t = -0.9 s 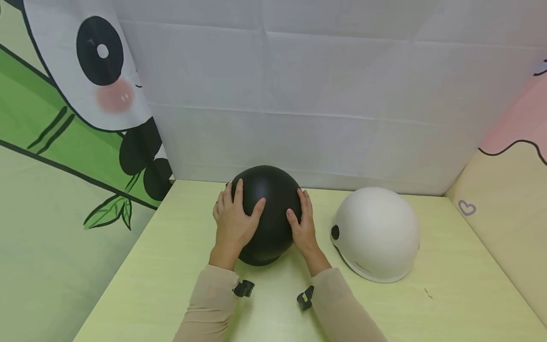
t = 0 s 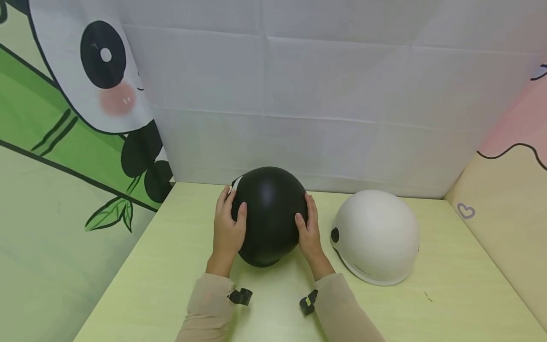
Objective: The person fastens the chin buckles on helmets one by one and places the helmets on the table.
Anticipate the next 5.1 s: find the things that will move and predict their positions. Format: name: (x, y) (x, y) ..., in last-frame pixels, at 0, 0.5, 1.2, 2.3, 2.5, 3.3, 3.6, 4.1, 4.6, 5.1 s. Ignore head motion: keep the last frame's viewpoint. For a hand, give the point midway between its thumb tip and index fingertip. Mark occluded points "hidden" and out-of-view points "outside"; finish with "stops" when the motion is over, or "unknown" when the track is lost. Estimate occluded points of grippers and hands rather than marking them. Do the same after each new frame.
black helmet: (269, 216) (270, 216) (273, 216) (275, 217) (275, 217) (280, 217) (280, 218) (283, 218) (287, 218) (289, 218)
left hand: (232, 196) (230, 198) (237, 198) (273, 201) (272, 200) (271, 203) (256, 205) (226, 210) (230, 216) (238, 218)
right hand: (293, 202) (297, 206) (300, 202) (298, 202) (298, 203) (302, 208) (308, 209) (318, 207) (324, 207) (324, 207)

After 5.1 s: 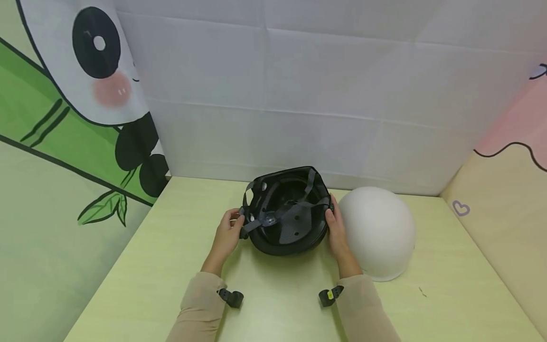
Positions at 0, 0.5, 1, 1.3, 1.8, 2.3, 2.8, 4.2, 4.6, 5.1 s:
left hand: (236, 212) (232, 214) (234, 216) (235, 215) (233, 213) (229, 215) (224, 215) (236, 205) (234, 203) (231, 204)
right hand: (322, 200) (320, 203) (323, 204) (322, 204) (322, 201) (316, 197) (287, 203) (245, 227) (241, 231) (236, 236)

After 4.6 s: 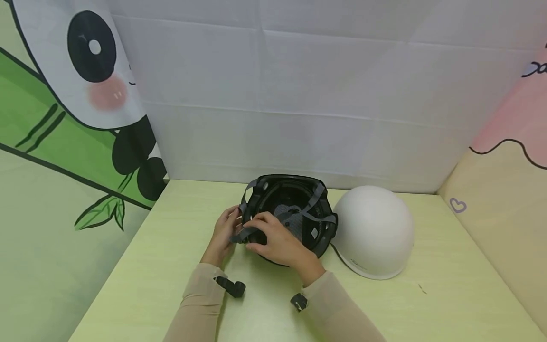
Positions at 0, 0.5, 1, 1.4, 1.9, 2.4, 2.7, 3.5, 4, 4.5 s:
left hand: (232, 207) (229, 208) (228, 208) (227, 207) (222, 205) (222, 205) (222, 204) (221, 203) (221, 203) (225, 198)
right hand: (239, 236) (234, 241) (232, 239) (231, 240) (233, 241) (233, 237) (235, 234) (233, 248) (235, 244) (245, 233)

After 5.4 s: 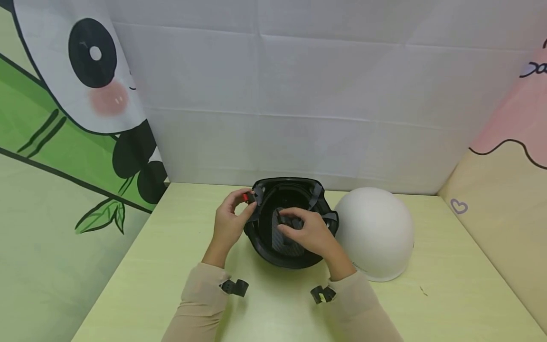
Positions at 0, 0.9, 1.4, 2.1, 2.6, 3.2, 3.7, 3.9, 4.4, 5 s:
left hand: (246, 198) (260, 202) (264, 205) (272, 210) (272, 216) (274, 215) (273, 221) stops
right hand: (271, 220) (283, 212) (289, 206) (290, 208) (289, 214) (291, 210) (290, 216) (287, 218) stops

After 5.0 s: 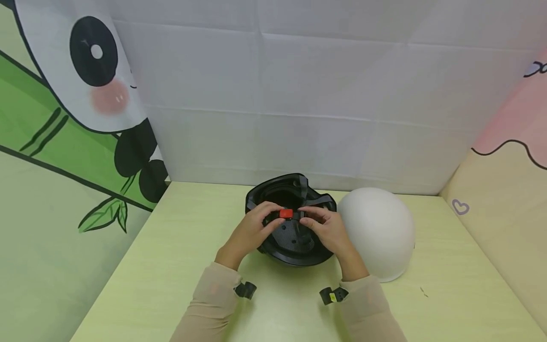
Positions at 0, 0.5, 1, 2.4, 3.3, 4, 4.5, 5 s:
left hand: (276, 217) (276, 217) (275, 222) (276, 223) (274, 221) (257, 224) (242, 225) (237, 224)
right hand: (292, 215) (291, 217) (290, 219) (286, 221) (289, 221) (278, 232) (262, 238) (255, 243)

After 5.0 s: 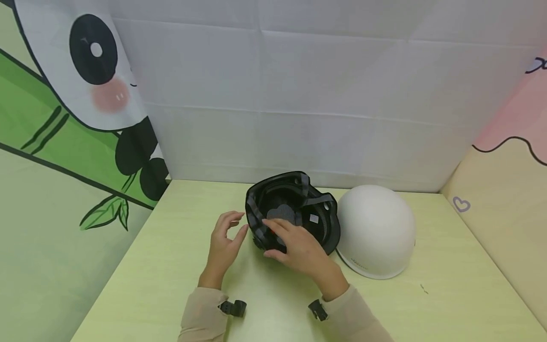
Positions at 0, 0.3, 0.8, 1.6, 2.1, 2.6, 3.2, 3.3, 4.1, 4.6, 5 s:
black helmet: (292, 218) (293, 217) (292, 218) (291, 218) (288, 217) (280, 216) (269, 216) stops
left hand: (238, 220) (238, 215) (238, 212) (241, 208) (243, 201) (246, 194) (247, 191) (248, 190) (238, 195) (227, 203) (226, 209)
right hand: (257, 238) (254, 242) (255, 244) (257, 237) (263, 232) (268, 226) (272, 225) (272, 224) stops

